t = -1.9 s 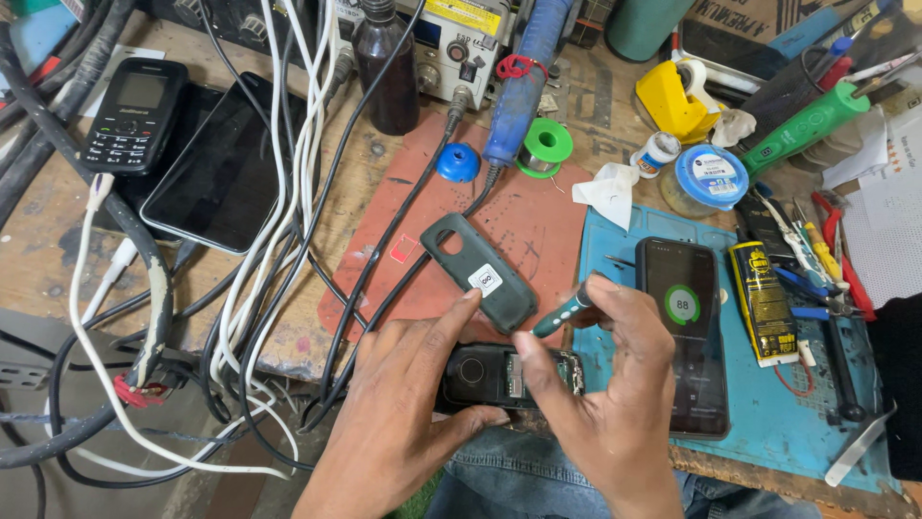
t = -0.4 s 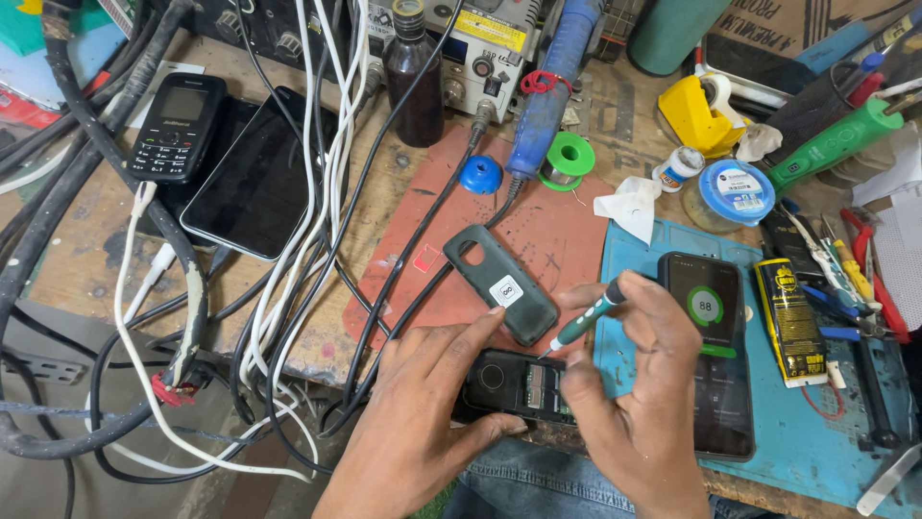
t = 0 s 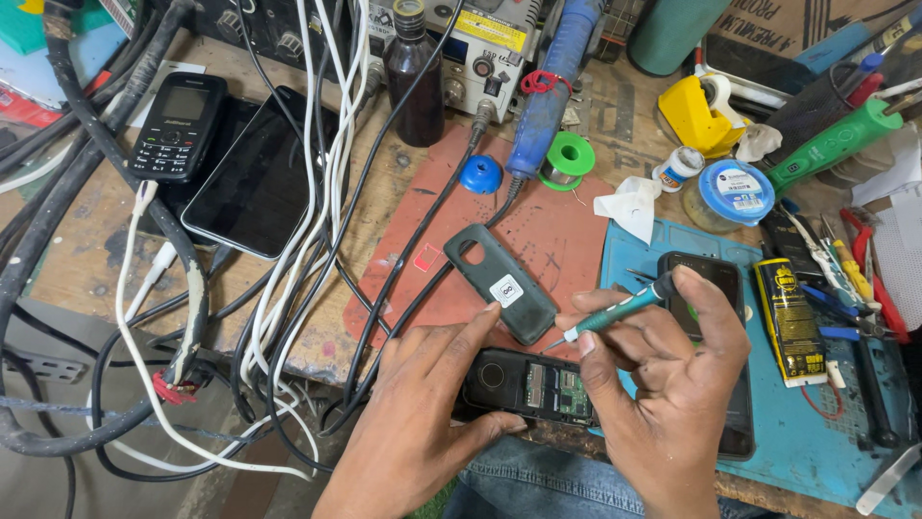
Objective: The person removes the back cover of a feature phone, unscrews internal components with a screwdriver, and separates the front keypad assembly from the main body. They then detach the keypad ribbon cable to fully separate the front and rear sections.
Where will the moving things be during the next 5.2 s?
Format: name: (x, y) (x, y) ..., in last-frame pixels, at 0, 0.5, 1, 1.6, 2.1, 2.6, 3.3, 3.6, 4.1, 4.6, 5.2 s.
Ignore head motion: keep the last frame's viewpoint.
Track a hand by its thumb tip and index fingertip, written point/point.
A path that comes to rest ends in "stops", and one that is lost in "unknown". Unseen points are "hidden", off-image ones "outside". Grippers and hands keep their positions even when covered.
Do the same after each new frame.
green precision screwdriver: (611, 314) (616, 253) (608, 318) (528, 330) (525, 309) (540, 308) (583, 299) (738, 344) (758, 346) (801, 362) (606, 346)
left hand: (519, 432)/(487, 305) (519, 433)/(469, 282) (516, 437)/(467, 281) (516, 429)/(464, 278) (516, 430)/(458, 274) (520, 429)/(467, 272) (521, 431)/(469, 273) (518, 434)/(467, 278) (513, 431)/(466, 279) (520, 429)/(472, 274) (518, 432)/(472, 271)
right hand: (587, 344)/(681, 270) (597, 268)/(611, 236) (585, 344)/(711, 285) (502, 354)/(559, 304) (500, 340)/(565, 272) (520, 335)/(587, 255) (557, 334)/(653, 252) (706, 359)/(844, 296) (778, 386)/(918, 323) (746, 357)/(781, 343) (567, 360)/(604, 313)

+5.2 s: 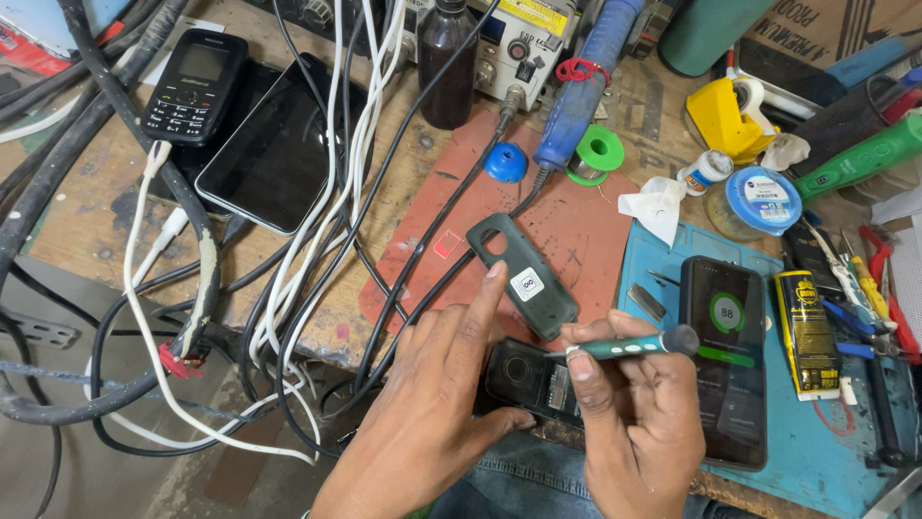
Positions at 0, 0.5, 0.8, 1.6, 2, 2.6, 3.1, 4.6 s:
black feature phone with open back: (549, 385) (533, 379) (531, 380) (532, 377) (538, 378) (560, 388) (580, 383) (555, 403)
green precision screwdriver: (619, 347) (594, 321) (585, 324) (571, 308) (598, 312) (635, 405) (671, 417) (665, 445)
left hand: (524, 429)/(489, 261) (524, 431)/(482, 260) (521, 429)/(481, 260) (522, 428)/(486, 261) (526, 428)/(489, 263) (524, 426)/(503, 273) (530, 419)/(530, 296) (535, 441)/(526, 302)
right hand: (579, 359)/(619, 314) (557, 346)/(675, 289) (550, 348)/(658, 296) (545, 334)/(631, 263) (572, 336)/(685, 273) (586, 427)/(626, 367) (608, 401)/(629, 394) (591, 419)/(602, 412)

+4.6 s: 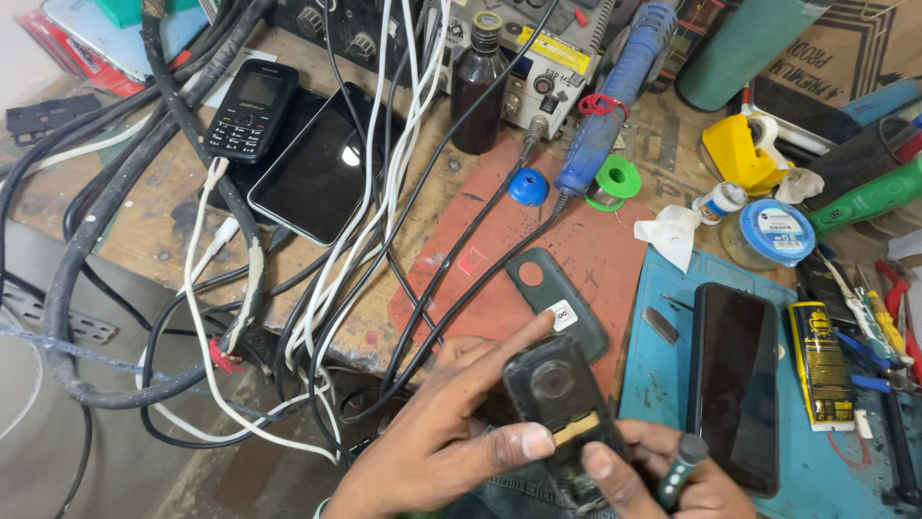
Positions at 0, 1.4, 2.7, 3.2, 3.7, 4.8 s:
black feature phone with open back: (568, 422) (539, 405) (549, 384) (550, 373) (536, 365) (534, 372)
green precision screwdriver: (677, 473) (633, 456) (671, 409) (668, 400) (672, 406) (631, 440)
left hand: (550, 454)/(544, 320) (529, 432)/(557, 345) (546, 423)/(562, 343) (545, 414)/(558, 339) (549, 415)/(537, 312) (480, 332)/(561, 294)
right hand: (602, 443)/(614, 437) (662, 458)/(672, 452) (668, 414)/(688, 396) (668, 416)/(679, 400) (657, 418)/(672, 398) (645, 450)/(649, 435)

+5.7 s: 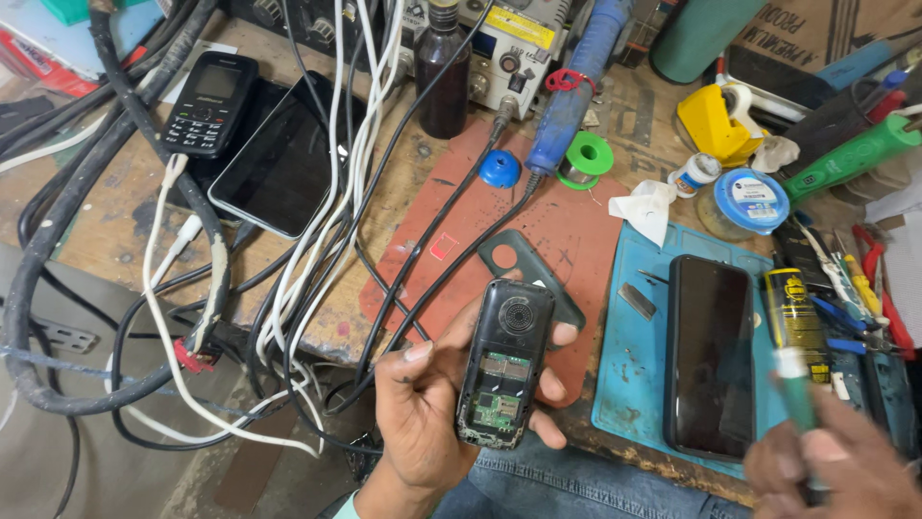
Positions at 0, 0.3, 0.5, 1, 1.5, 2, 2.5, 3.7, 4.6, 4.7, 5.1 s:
black feature phone with open back: (504, 363) (494, 367) (490, 368) (491, 357) (495, 345) (487, 344) (482, 340) (492, 377) (487, 377) (484, 377) (479, 379)
green precision screwdriver: (795, 389) (749, 357) (717, 336) (635, 279) (581, 285) stops
left hand: (420, 336)/(522, 284) (411, 336)/(520, 294) (409, 337)/(514, 292) (443, 323)/(502, 278) (454, 317)/(518, 299) (439, 311)/(513, 294) (426, 316)/(495, 288) (470, 330)/(507, 281) (462, 332)/(496, 285) (459, 333)/(493, 285) (451, 332)/(487, 284)
right hand: (822, 451)/(780, 401) outside outside (640, 320)/(664, 295) (607, 398)/(611, 365) (592, 485)/(592, 447) (581, 510)/(587, 457) (596, 323)/(604, 298) (657, 345)/(810, 338) (657, 355)/(815, 346) (696, 428)/(825, 403)

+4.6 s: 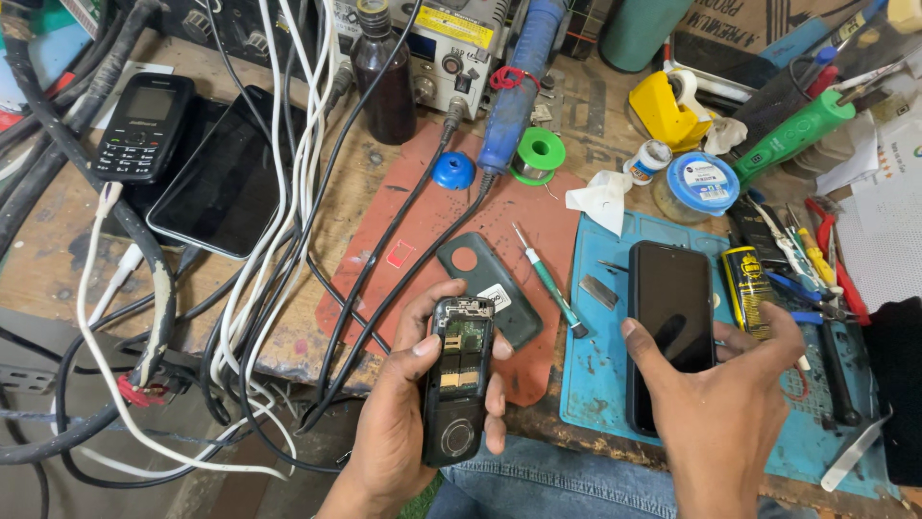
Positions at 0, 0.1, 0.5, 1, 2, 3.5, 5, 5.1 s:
right hand: (628, 331)/(771, 311) (628, 341)/(776, 319) (670, 410)/(790, 373) (671, 438)/(767, 391) (623, 357)/(779, 312) (718, 413)/(732, 361) (707, 438)/(698, 398) (718, 427)/(707, 388)

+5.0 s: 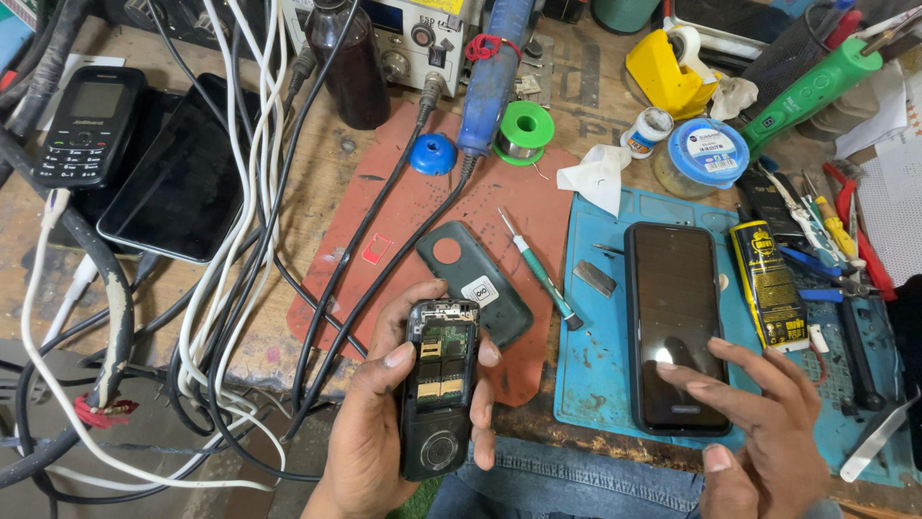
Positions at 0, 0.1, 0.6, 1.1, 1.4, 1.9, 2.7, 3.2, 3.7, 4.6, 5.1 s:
right hand: (716, 427)/(706, 385) (727, 415)/(716, 373) (773, 422)/(768, 372) (716, 405)/(713, 360) (735, 404)/(745, 349) (705, 429)/(706, 375) (734, 410)/(758, 363) (756, 417)/(738, 387) (763, 426)/(749, 392) (797, 431)/(769, 400) (701, 399)/(707, 348)

